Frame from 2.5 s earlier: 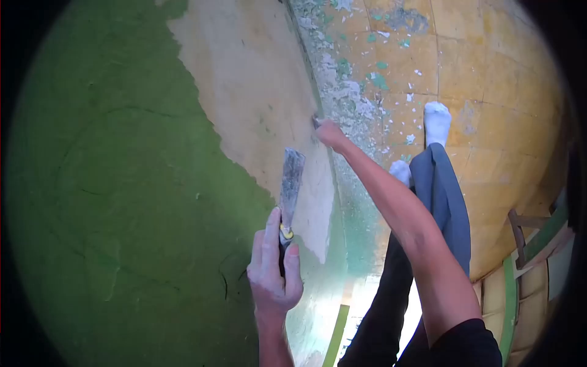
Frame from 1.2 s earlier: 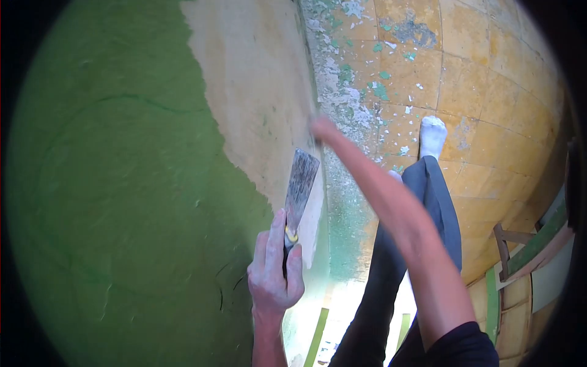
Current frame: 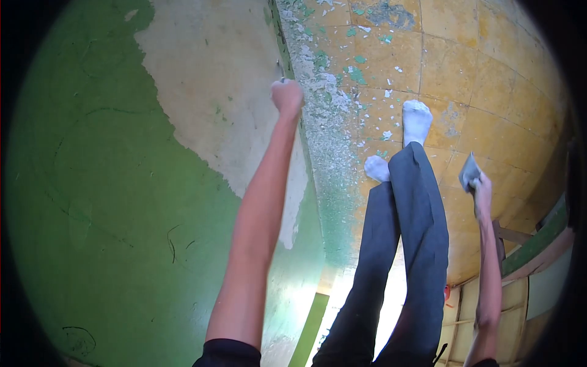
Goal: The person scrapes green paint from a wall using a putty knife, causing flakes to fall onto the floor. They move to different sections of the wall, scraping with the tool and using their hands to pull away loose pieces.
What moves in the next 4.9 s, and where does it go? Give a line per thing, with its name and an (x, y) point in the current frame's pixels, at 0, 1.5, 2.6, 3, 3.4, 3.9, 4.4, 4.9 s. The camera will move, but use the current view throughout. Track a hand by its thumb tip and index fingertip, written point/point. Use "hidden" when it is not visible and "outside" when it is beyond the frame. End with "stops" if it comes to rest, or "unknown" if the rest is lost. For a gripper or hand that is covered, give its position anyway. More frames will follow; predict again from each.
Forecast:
putty knife with black and yellow handle: (281, 75) (278, 96) (275, 48) (263, 71) (266, 81) (270, 64) (243, 162) (255, 223)
folded gray sandpaper: (470, 172) (458, 248) (456, 267) (452, 267) (449, 271) (448, 279) (466, 189) (270, 35)
left hand: (283, 84)/(288, 91) (284, 99)/(287, 100) (279, 53)/(281, 56) (267, 78)/(273, 79) (269, 83)/(276, 93) (273, 68)/(279, 76) (262, 179)/(249, 165) (247, 243)/(233, 215)
right hand: (473, 183)/(468, 167) (458, 256)/(454, 254) (450, 269)/(445, 258) (450, 274)/(449, 273) (448, 279)/(445, 276) (449, 281)/(446, 278) (469, 190)/(465, 174) (272, 45)/(268, 39)

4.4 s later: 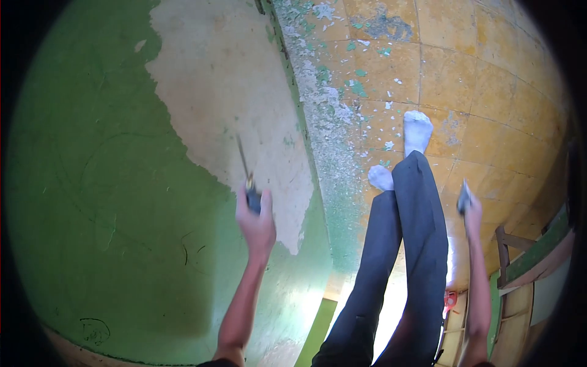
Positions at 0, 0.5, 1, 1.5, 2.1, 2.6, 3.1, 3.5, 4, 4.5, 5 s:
putty knife with black and yellow handle: (249, 176) (259, 231) (261, 224) (258, 223) (260, 222) (256, 224) (221, 232) (226, 235) (234, 234) (270, 270) (325, 347)
folded gray sandpaper: (464, 198) (273, 53) (259, 65) (266, 52) (291, 102) (301, 216) (290, 225) (250, 127) (245, 137) (330, 247) (494, 344)
left hand: (266, 192)/(254, 179) (252, 248)/(240, 224) (251, 242)/(244, 218) (251, 240)/(243, 219) (256, 239)/(248, 219) (257, 241)/(247, 222) (239, 242)/(219, 228) (237, 244)/(219, 231) (242, 241)/(225, 229) (273, 287)/(264, 276) (333, 352)/(335, 347)
right hand: (467, 199)/(464, 183) (275, 63)/(271, 57) (264, 77)/(258, 59) (269, 61)/(261, 47) (289, 112)/(287, 93) (301, 226)/(300, 208) (292, 230)/(292, 212) (265, 146)/(247, 119) (252, 153)/(244, 122) (333, 254)/(328, 240) (491, 349)/(493, 337)

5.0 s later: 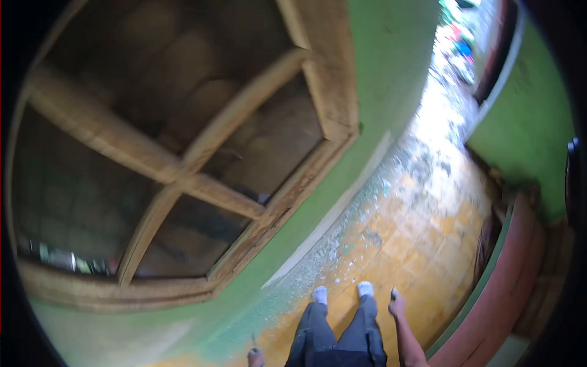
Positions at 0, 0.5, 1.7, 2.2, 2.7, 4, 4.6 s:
putty knife with black and yellow handle: (254, 345) outside outside outside (266, 323) (271, 290) (266, 292)
folded gray sandpaper: (393, 295) hidden outside outside outside hidden hidden
left hand: (261, 349)/(259, 351) outside outside outside outside (269, 291)/(259, 295) (266, 294)/(256, 297)
right hand: (393, 298)/(392, 289) (419, 286)/(422, 286) outside outside (269, 325)/(274, 322) (275, 292)/(274, 289) (272, 295)/(273, 292)

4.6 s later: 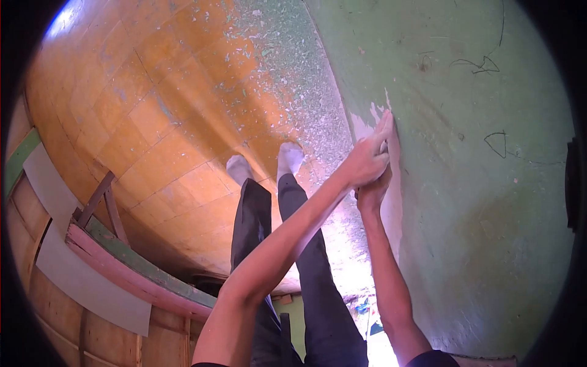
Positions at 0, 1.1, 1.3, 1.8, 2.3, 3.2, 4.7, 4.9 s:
putty knife with black and yellow handle: (383, 147) (376, 124) (381, 134) (368, 94) (375, 121) (362, 110) hidden (372, 130)
left hand: (380, 145)/(387, 103) (372, 118)/(379, 89) (379, 129)/(387, 95) (368, 87)/(374, 76) (371, 101)/(377, 87) (368, 90)/(365, 66) (377, 143)/(383, 107) (377, 126)/(379, 107)
right hand: (366, 153)/(369, 151) (364, 121)/(362, 122) (366, 129)/(365, 128) (360, 95)/(360, 85) (364, 104)/(362, 95) (366, 94)/(358, 86) (362, 139)/(359, 138) (356, 129)/(354, 123)

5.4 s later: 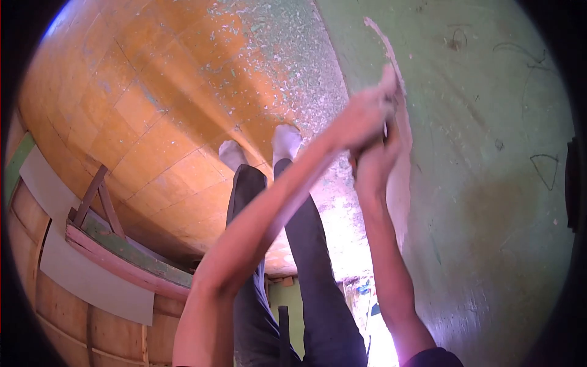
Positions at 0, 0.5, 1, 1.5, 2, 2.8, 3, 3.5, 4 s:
putty knife with black and yellow handle: (384, 127) (383, 129) (378, 108) (390, 169) (383, 161) (383, 156) (386, 174) (382, 169) (377, 159)
left hand: (385, 112)/(391, 85) (383, 99)/(388, 86) (380, 85)/(388, 79) (390, 150)/(402, 108) (386, 155)/(389, 116) (384, 147)/(387, 114) (390, 159)/(395, 120) (383, 148)/(389, 145) (382, 144)/(387, 123)
right hand: (375, 118)/(370, 109) (381, 110)/(373, 96) (376, 91)/(371, 78) (391, 157)/(399, 130) (377, 157)/(378, 143) (379, 150)/(377, 137) (382, 165)/(379, 151) (377, 160)/(375, 147) (370, 153)/(371, 142)

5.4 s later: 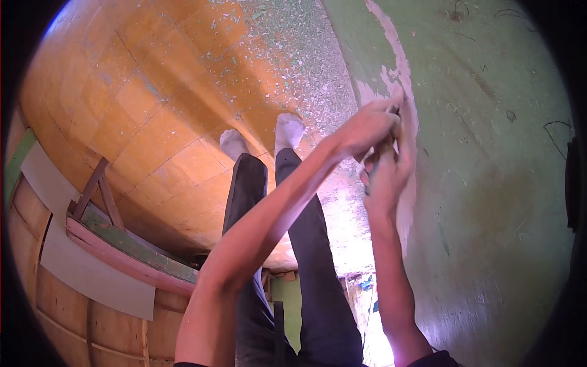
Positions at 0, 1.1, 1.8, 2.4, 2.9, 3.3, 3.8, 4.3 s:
putty knife with black and yellow handle: (390, 143) (381, 129) (375, 131) (375, 120) (376, 110) (383, 137) (375, 100) (377, 109)
left hand: (395, 132)/(400, 103) (386, 114)/(392, 103) (382, 111)/(391, 79) (384, 112)/(394, 78) (382, 90)/(389, 75) (390, 100)/(395, 91) (378, 87)/(386, 73) (377, 98)/(387, 84)
right hand: (387, 136)/(392, 119) (374, 127)/(374, 107) (368, 121)/(363, 112) (370, 121)/(366, 116) (367, 98)/(362, 89) (377, 116)/(371, 109) (367, 96)/(362, 89) (373, 101)/(375, 87)

